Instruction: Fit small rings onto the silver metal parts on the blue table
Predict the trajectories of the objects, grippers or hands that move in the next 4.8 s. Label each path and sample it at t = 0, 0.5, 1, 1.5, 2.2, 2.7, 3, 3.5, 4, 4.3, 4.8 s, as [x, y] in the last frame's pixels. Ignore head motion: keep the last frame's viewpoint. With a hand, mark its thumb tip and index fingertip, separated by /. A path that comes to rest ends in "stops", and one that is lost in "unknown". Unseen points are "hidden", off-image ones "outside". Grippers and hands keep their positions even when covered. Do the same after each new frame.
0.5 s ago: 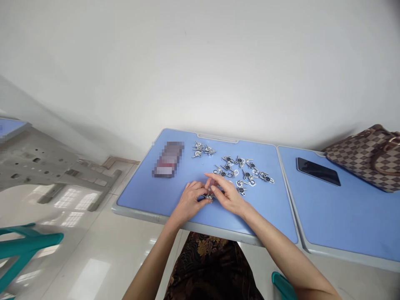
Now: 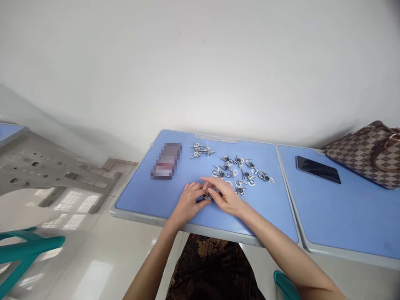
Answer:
small thin screwdriver: hidden hidden hidden [208, 186] [215, 182] [213, 186] hidden hidden hidden hidden hidden
left hand: [210, 199]/[209, 198] [211, 199]/[210, 196] [211, 199]/[209, 197] [211, 199]/[209, 197] [210, 201]/[207, 196] [208, 198]/[207, 198] [207, 198]/[206, 199] [201, 191]/[201, 193] [199, 191]/[203, 190] stops
right hand: [209, 191]/[200, 180] [207, 192]/[200, 179] [207, 192]/[200, 179] [207, 192]/[202, 178] [216, 182]/[215, 168] [212, 189]/[208, 176] [211, 192]/[205, 180] [213, 189]/[209, 177] [212, 202]/[210, 190] [208, 203]/[208, 197] [209, 199]/[206, 196]

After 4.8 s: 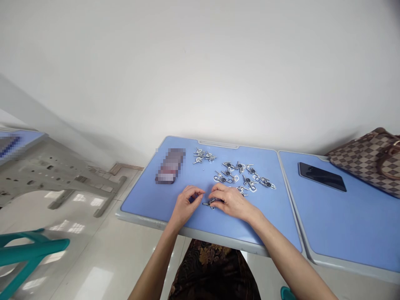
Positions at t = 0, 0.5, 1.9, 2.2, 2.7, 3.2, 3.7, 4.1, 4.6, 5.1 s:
small dark metal ring: hidden hidden hidden hidden hidden [215, 185] [214, 185] [214, 186] [215, 185] [204, 178]
left hand: [201, 196]/[205, 195] [205, 196]/[210, 191] [200, 173]/[204, 172] [199, 175]/[203, 173] [201, 177]/[205, 175] [212, 188]/[215, 185] [213, 188]/[215, 185] [213, 189]/[215, 185] [213, 189]/[216, 184] [205, 181]/[205, 177]
right hand: [211, 204]/[208, 201] [214, 196]/[209, 187] [217, 197]/[211, 195] [216, 199]/[210, 200] [216, 195]/[213, 197] [219, 185]/[217, 185] [219, 189]/[215, 186] [218, 190]/[214, 187] [220, 187]/[216, 188] [226, 182]/[223, 182]

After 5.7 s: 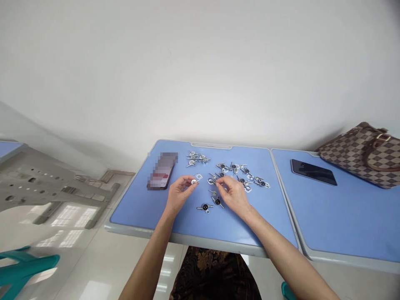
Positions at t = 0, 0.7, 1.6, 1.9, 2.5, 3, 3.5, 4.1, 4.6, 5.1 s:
silver metal part with pins and black center: [205, 208] [205, 208] [205, 208] [205, 208] [205, 208] [205, 208] [205, 208] [199, 197] [196, 182] [195, 180]
small dark metal ring: [194, 182] [205, 188] [193, 179] [193, 179] [194, 180] [195, 180] [195, 180] [195, 180] hidden hidden
left hand: [197, 184]/[195, 181] [207, 191]/[207, 188] [193, 181]/[195, 178] [193, 181]/[195, 178] [194, 182]/[197, 179] [191, 177]/[192, 175] [191, 178]/[193, 173] [201, 199]/[201, 196] [193, 185]/[196, 179] [185, 184]/[186, 183]
right hand: [219, 184]/[216, 185] [213, 191]/[210, 192] [214, 189]/[210, 189] [215, 188]/[211, 188] [215, 189]/[210, 189] [215, 189]/[211, 189] [217, 186]/[213, 186] [219, 184]/[214, 185] [219, 183]/[215, 184] [221, 182]/[217, 183]

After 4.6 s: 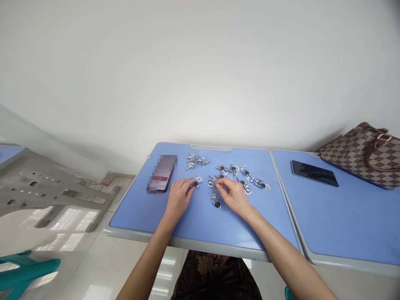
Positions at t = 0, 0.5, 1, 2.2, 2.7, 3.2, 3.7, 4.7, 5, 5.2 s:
silver metal part with pins: [191, 166] [191, 166] [191, 166] [191, 166] [191, 165] [190, 167] [189, 163] [203, 208] stops
small thin screwdriver: hidden hidden [228, 180] hidden hidden hidden hidden [221, 195] [216, 193] [211, 191]
left hand: [193, 187]/[196, 181] [185, 187]/[186, 186] [195, 194]/[201, 189] [195, 194]/[197, 194] [191, 168]/[192, 164] [191, 169]/[192, 167] [191, 165]/[190, 163] [201, 213]/[208, 205] [204, 211]/[208, 203] [203, 211]/[207, 199]
right hand: [219, 186]/[215, 187] [221, 185]/[217, 185] [229, 175]/[228, 181] [260, 156]/[257, 167] [258, 156]/[256, 167] [257, 157]/[256, 168] [259, 157]/[255, 168] [221, 181]/[216, 193] [217, 186]/[215, 191] [211, 191]/[211, 194]

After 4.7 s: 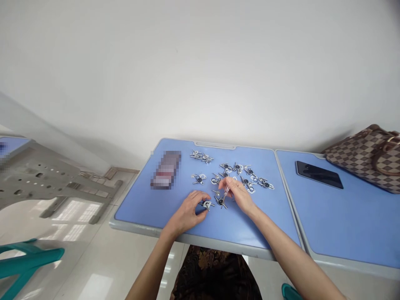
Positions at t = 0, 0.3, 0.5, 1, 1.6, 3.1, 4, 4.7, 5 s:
small thin screwdriver: [226, 193] [220, 191] [215, 188] hidden hidden [211, 192] hidden hidden [209, 193]
left hand: [204, 209]/[211, 202] [207, 208]/[212, 199] [206, 207]/[211, 196] [206, 208]/[210, 195] [207, 208]/[210, 194] [208, 208]/[211, 194] [208, 208]/[211, 195] [208, 208]/[211, 192] [208, 207]/[211, 191]
right hand: [226, 178]/[220, 190] [221, 183]/[219, 189] [215, 188]/[215, 191] [211, 192]/[212, 196] [212, 193]/[211, 197] [215, 192]/[206, 185] [212, 195]/[202, 189] [213, 195]/[205, 188] [214, 195]/[207, 184]

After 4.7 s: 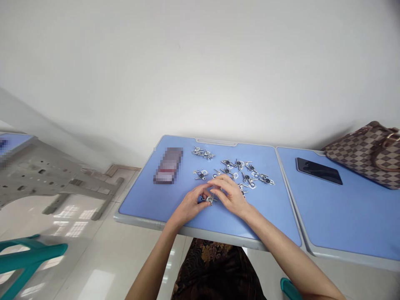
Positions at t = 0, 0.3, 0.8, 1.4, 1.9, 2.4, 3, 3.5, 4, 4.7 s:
right hand: [215, 190]/[208, 182] [216, 189]/[210, 179] [215, 190]/[208, 181] [211, 194]/[206, 188] [212, 194]/[204, 189] [209, 194]/[202, 189] [212, 193]/[202, 183] [210, 193]/[203, 182] [211, 193]/[203, 182] [212, 191]/[206, 181]

